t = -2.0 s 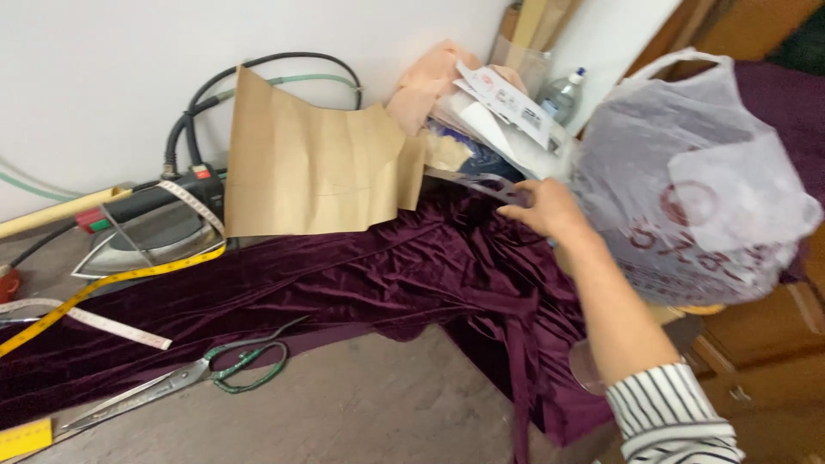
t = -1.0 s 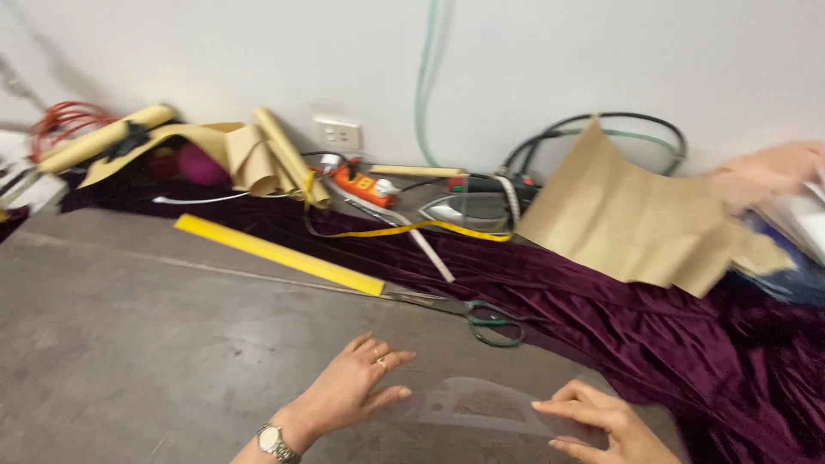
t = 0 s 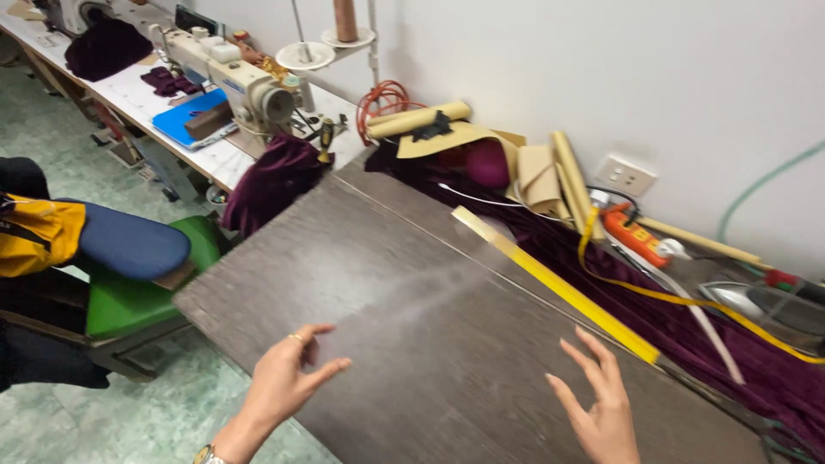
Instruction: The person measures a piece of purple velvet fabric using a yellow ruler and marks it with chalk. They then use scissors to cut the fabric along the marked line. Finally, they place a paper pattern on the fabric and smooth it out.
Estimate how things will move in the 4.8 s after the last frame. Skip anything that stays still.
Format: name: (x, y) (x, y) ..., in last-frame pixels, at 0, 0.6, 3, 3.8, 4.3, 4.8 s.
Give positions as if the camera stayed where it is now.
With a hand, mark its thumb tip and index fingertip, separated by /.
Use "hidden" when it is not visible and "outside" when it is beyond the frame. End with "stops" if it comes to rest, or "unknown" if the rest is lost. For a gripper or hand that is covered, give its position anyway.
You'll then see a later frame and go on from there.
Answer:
clear plastic curve ruler: (412, 294) (271, 163) hidden hidden hidden (286, 149)
green-handled scissors: (728, 406) (728, 406) (728, 406) (741, 413) (741, 446) hidden
yellow and white tape measure: (683, 302) (683, 302) (637, 306) (701, 250) stops
left hand: (349, 364)/(334, 332) (242, 217)/(227, 210) (414, 306)/(418, 306) (505, 239)/(508, 234) (535, 268)/(538, 264) (469, 312)/(467, 312)
right hand: (555, 381)/(561, 344) (465, 309)/(462, 301) (643, 295)/(640, 287) (754, 396)/(750, 388) outside/(792, 449) unknown

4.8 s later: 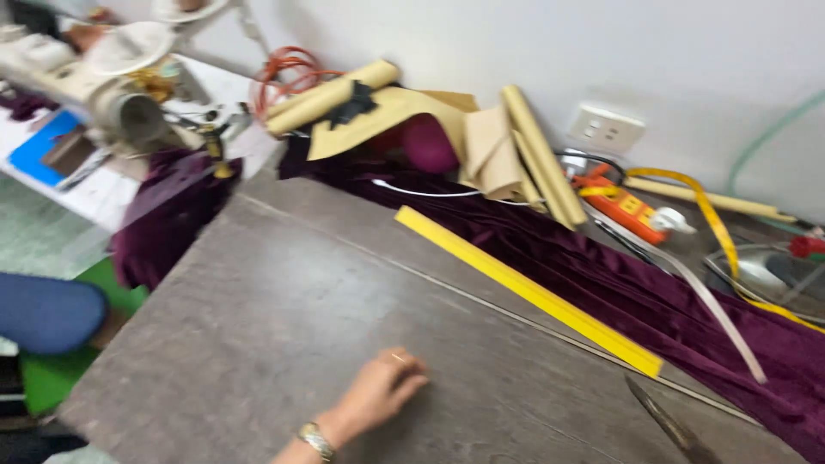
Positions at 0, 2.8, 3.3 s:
yellow straight ruler: (526, 289) (507, 273) (511, 278)
long purple velvet fabric: (670, 309) (670, 309) (642, 301)
left hand: (425, 380)/(424, 375) (182, 182)/(188, 177) (336, 197)/(343, 191)

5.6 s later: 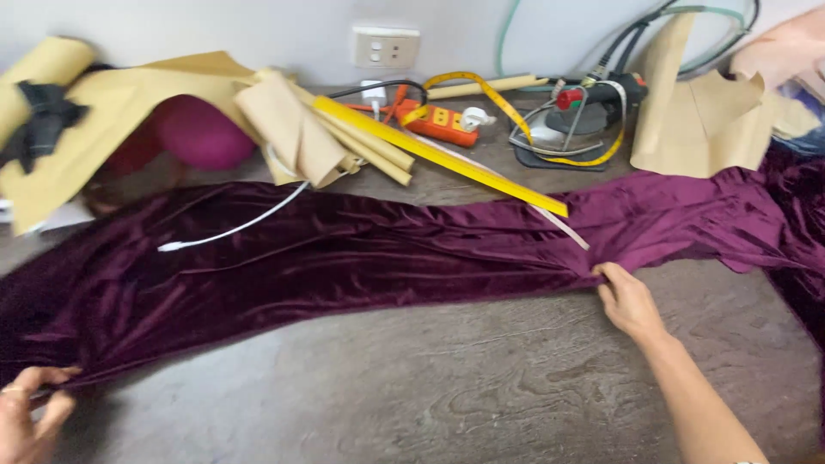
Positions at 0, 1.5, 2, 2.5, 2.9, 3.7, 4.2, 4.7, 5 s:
long purple velvet fabric: (477, 251) (474, 409) (426, 423) (403, 425) (463, 326) stops
left hand: (70, 391)/(70, 379) outside/(24, 450) (61, 444)/(50, 426) (17, 448)/outside outside unknown
right hand: (603, 288)/(595, 272) (598, 250)/(593, 227) unknown

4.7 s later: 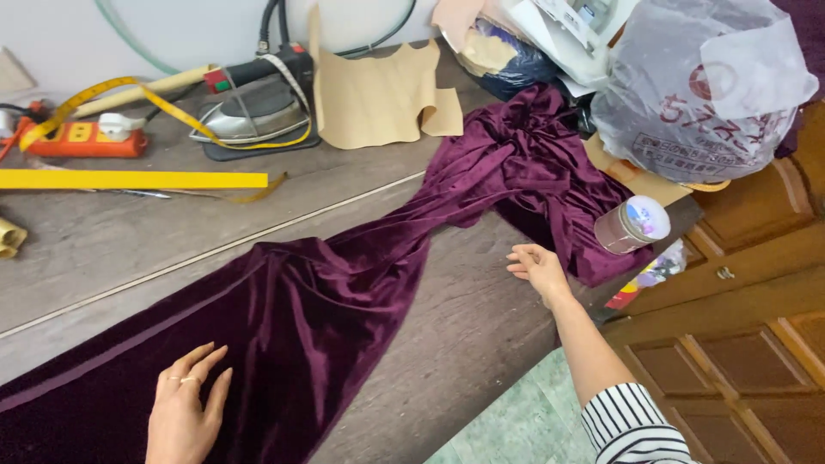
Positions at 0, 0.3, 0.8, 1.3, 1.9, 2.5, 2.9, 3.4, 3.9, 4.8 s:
long purple velvet fabric: (284, 329) (284, 329) (284, 329) (384, 263) (427, 223) (369, 256) (359, 270) (349, 270) (351, 263) (369, 256)
round tin with chalk: (632, 224) (632, 224) (632, 224) (632, 224) (632, 224) (591, 221) (478, 152) (313, 148) (323, 150) (323, 150)
left hand: (227, 378)/(222, 350) (257, 348)/(255, 325) (422, 249)/(422, 239) (462, 226)/(461, 218) (439, 170)/(435, 172) (431, 198)/(429, 196) (431, 196)/(429, 195) (429, 196)/(428, 192) (449, 200)/(433, 194) (447, 241)/(445, 234)
right hand: (516, 250)/(511, 252) (535, 255)/(529, 256) (559, 220)/(571, 198) (551, 195)/(544, 188) (539, 117)/(531, 107) (591, 228)/(587, 185) (488, 165)/(469, 114) (321, 172)/(288, 125) (511, 206)/(511, 189) (480, 209)/(469, 204)

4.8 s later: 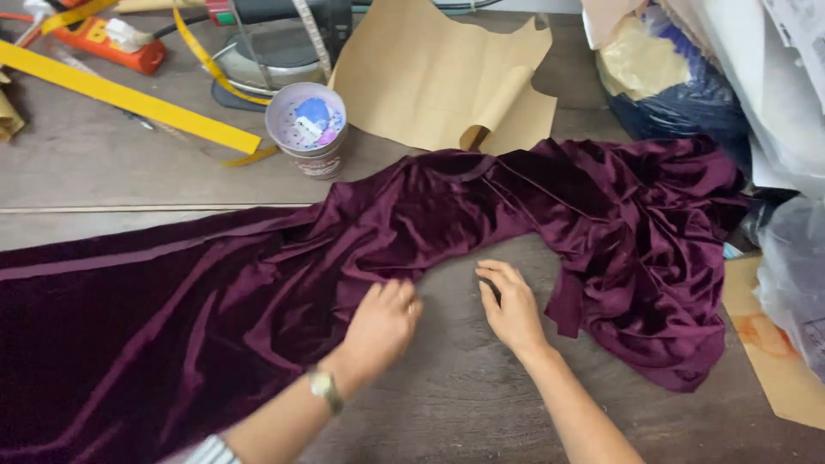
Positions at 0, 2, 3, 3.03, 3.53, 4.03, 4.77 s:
long purple velvet fabric: (297, 284) (329, 271) stops
brown paper bodice pattern: (438, 75) (427, 55) outside outside outside outside outside
right hand: (483, 282)/(474, 268) (521, 59)/(499, 79) outside outside outside outside/(38, 289) outside/(33, 386)

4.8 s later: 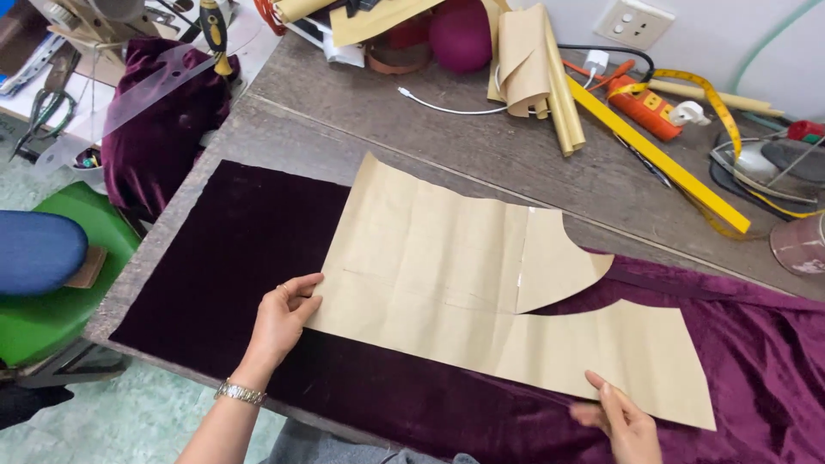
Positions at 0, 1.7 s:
yellow straight ruler: (657, 156) (681, 202)
left hand: (320, 299)/(323, 279) (303, 287)/(294, 256)
right hand: (605, 389)/(590, 374) (750, 303)/(754, 304)

